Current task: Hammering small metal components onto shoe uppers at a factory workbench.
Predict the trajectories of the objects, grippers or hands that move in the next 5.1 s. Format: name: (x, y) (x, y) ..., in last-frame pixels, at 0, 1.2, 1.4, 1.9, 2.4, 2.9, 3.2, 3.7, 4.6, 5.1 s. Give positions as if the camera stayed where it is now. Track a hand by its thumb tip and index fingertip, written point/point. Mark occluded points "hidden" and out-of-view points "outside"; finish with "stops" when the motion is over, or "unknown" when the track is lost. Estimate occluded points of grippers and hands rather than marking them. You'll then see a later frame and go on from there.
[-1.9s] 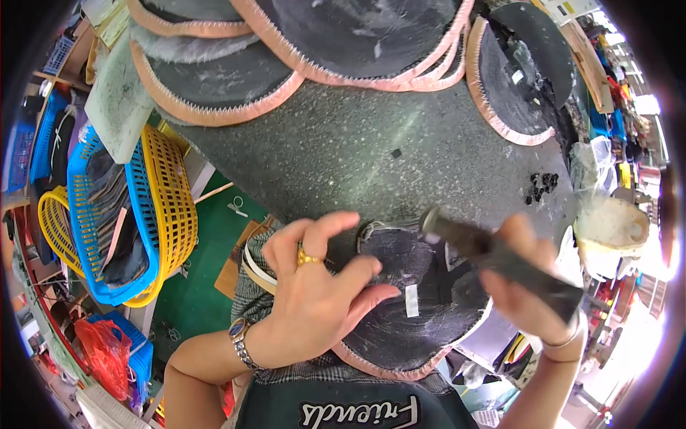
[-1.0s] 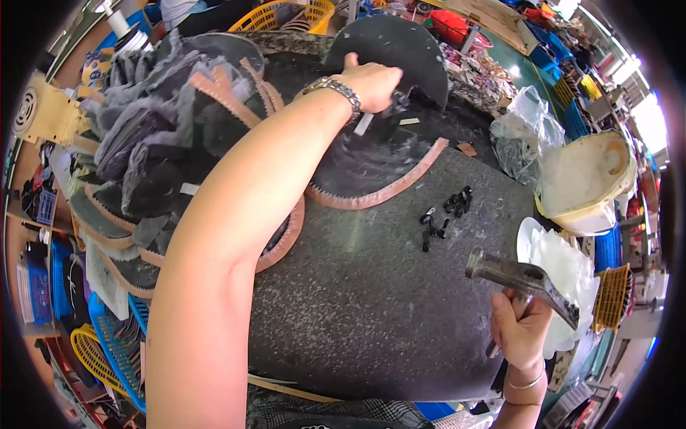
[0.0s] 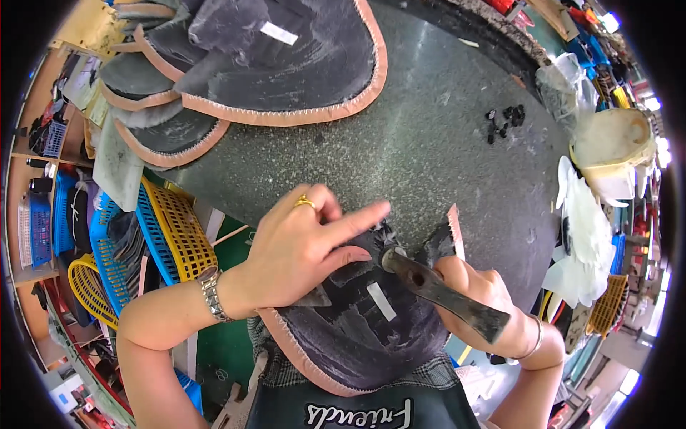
metal hammer: (442, 292) (442, 285) (445, 282) (448, 274) (456, 260) (445, 262) (451, 249) (457, 281) (454, 277) (453, 261)
black shoe upper with pink trim: (367, 309) (365, 326) (364, 323) (365, 322) (369, 323) (370, 325) (368, 322) (369, 322) stops
left hand: (362, 256)/(364, 220) (341, 245)/(348, 231) (346, 248)/(358, 225) (337, 247)/(357, 235) (344, 250)/(357, 234) (344, 260)/(351, 235) (338, 258)/(348, 240) (349, 243)/(351, 237) (348, 238)/(355, 224) (335, 259)/(353, 243)
right hand: (435, 301)/(442, 280) (437, 278)/(442, 270) (436, 272)/(442, 260) (431, 272)/(441, 255) (450, 266)/(442, 240) (434, 266)/(437, 246) (441, 264)/(431, 236) (452, 291)/(437, 273) (448, 279)/(439, 264) (442, 270)/(438, 257)

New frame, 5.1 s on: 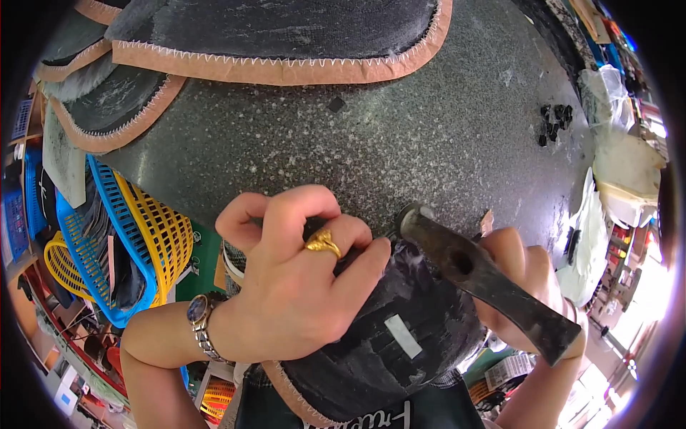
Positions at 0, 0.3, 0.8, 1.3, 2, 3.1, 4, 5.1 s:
metal hammer: (485, 279) (480, 287) (481, 278) (521, 282) (500, 264) (466, 260) (467, 255) (455, 269)
black shoe upper with pink trim: (386, 337) (385, 337) (384, 334) (397, 305) (399, 301) (386, 299) (395, 299) (402, 309)
left hand: (346, 265)/(376, 251) (345, 269)/(372, 255) (342, 280)/(367, 265) (385, 223)/(407, 208) (344, 243)/(378, 224) (313, 240)/(329, 217) (345, 254)/(335, 222) (339, 264)/(352, 246)
right hand: (469, 285)/(469, 270) (464, 277)/(477, 258) (477, 274)/(476, 253) (496, 285)/(505, 267) (469, 242)/(491, 240) (457, 251)/(465, 235) (443, 244)/(444, 226) (451, 243)/(459, 235)

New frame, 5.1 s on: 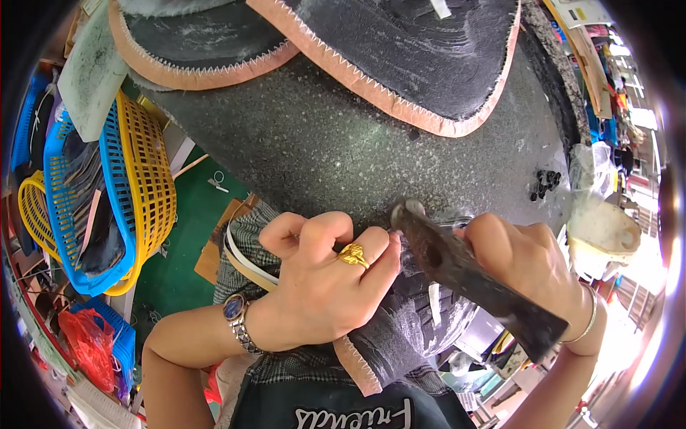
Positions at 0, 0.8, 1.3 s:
metal hammer: (472, 277) (561, 276) hidden
black shoe upper with pink trim: (409, 313) outside (497, 19)
right hand: (469, 258)/(480, 251) (555, 282)/(557, 279) (540, 286)/(546, 276)

